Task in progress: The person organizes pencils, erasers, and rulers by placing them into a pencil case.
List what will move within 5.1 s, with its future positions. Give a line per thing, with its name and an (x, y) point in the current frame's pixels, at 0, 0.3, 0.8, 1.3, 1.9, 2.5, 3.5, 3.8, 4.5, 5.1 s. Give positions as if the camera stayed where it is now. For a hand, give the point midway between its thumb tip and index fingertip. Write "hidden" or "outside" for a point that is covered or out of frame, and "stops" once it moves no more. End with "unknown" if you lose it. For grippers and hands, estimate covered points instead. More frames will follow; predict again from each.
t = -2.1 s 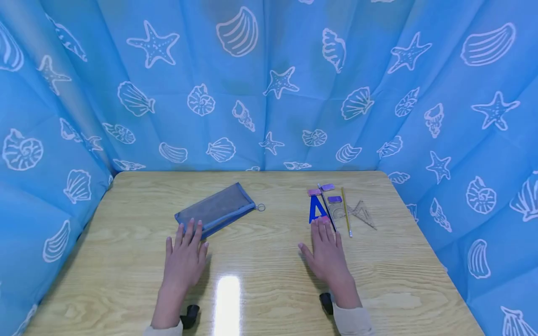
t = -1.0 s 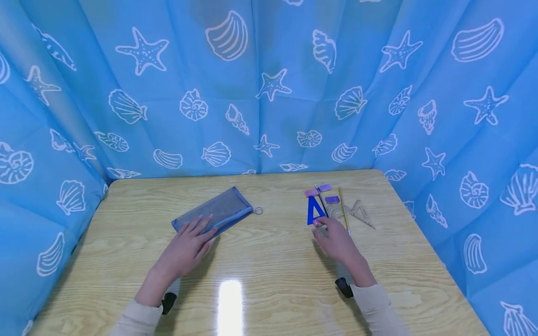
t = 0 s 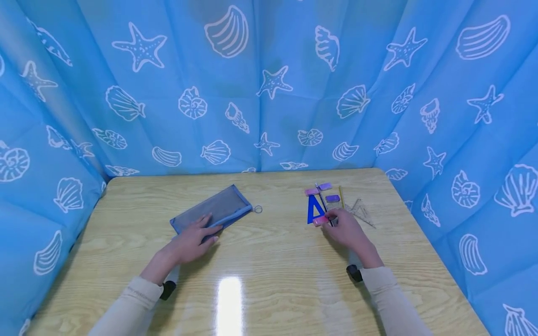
blue mesh pencil case: (211, 211) (211, 211) (211, 211) (212, 212) (213, 213) (222, 216) (218, 202) (220, 203) (225, 208) (224, 207)
bright pink eraser: (319, 220) (319, 220) (320, 221) (320, 221) (319, 222) (317, 221) (298, 218) (292, 217) (279, 213) (259, 206)
right hand: (325, 218) (326, 219) (323, 221) (321, 222) (320, 223) (319, 221) (301, 219) (295, 217) (282, 213) (264, 207)

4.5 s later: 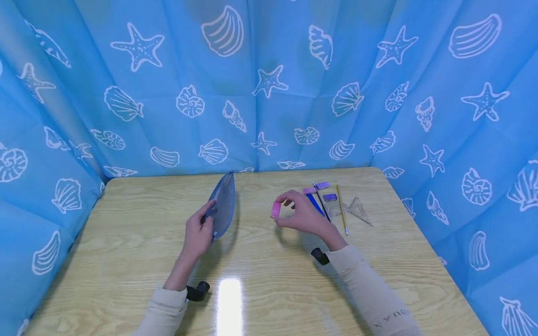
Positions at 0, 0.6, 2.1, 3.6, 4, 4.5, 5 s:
bright pink eraser: (276, 210) (257, 203) (232, 198) (217, 219) stops
right hand: (279, 211) (261, 205) (238, 199) (252, 199) (265, 202) (282, 201) (308, 197)

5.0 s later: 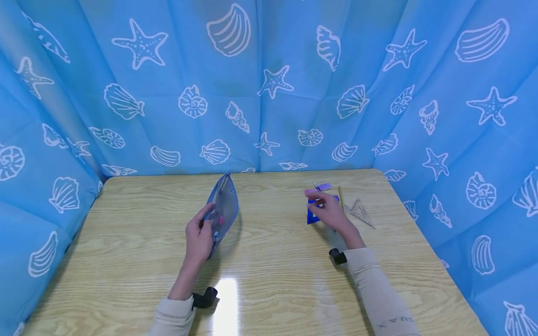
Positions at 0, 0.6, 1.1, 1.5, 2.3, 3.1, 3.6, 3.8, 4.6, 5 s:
dark blue pencil: (325, 208) (325, 208) (325, 209) (325, 209) (328, 212) (331, 212) (328, 210) (326, 210) (310, 204) (304, 201)
right hand: (310, 199) (327, 200) (328, 204) (327, 206) (329, 208) (330, 206) (327, 204) (326, 203) (311, 198) (307, 194)

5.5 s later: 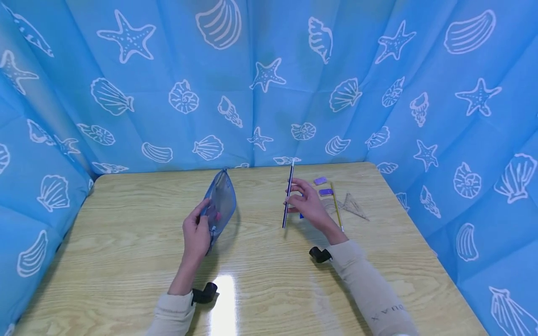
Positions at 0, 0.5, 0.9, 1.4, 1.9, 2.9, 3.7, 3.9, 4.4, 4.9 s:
dark blue pencil: (288, 193) (275, 191) (268, 187) (256, 181) (241, 181) (219, 195) (217, 199) (215, 202) (211, 207) (211, 207)
right hand: (291, 189) (279, 185) (272, 181) (260, 175) (247, 173) (224, 186) (221, 190) (219, 191) (222, 187) (245, 190)

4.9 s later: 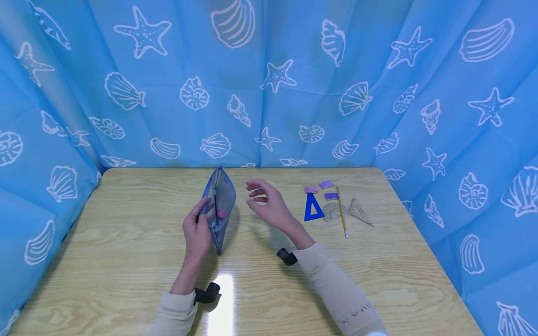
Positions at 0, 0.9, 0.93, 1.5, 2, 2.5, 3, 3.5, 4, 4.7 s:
light pink eraser: (311, 189) (311, 189) (311, 189) (311, 189) (311, 189) (311, 189) (309, 189) (305, 191) (299, 194) (296, 195)
right hand: (252, 190) (289, 200) (290, 199) (305, 194) (312, 190) (315, 188) (313, 189) (308, 191) (304, 194) (298, 196)

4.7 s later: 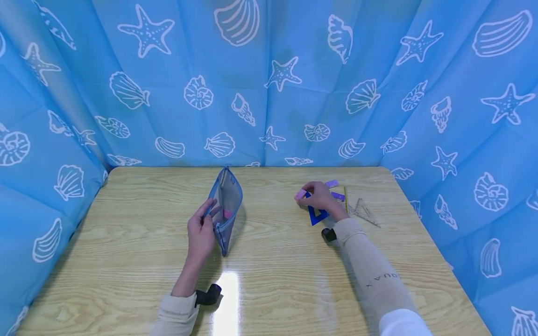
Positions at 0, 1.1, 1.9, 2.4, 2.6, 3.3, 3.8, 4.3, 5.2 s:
light pink eraser: (301, 195) (302, 195) (291, 198) (278, 203) (273, 201) (257, 191) (250, 189) (244, 187) hidden
right hand: (303, 195) (304, 194) (294, 199) (281, 203) (277, 201) (260, 192) (254, 190) (249, 188) (249, 184)

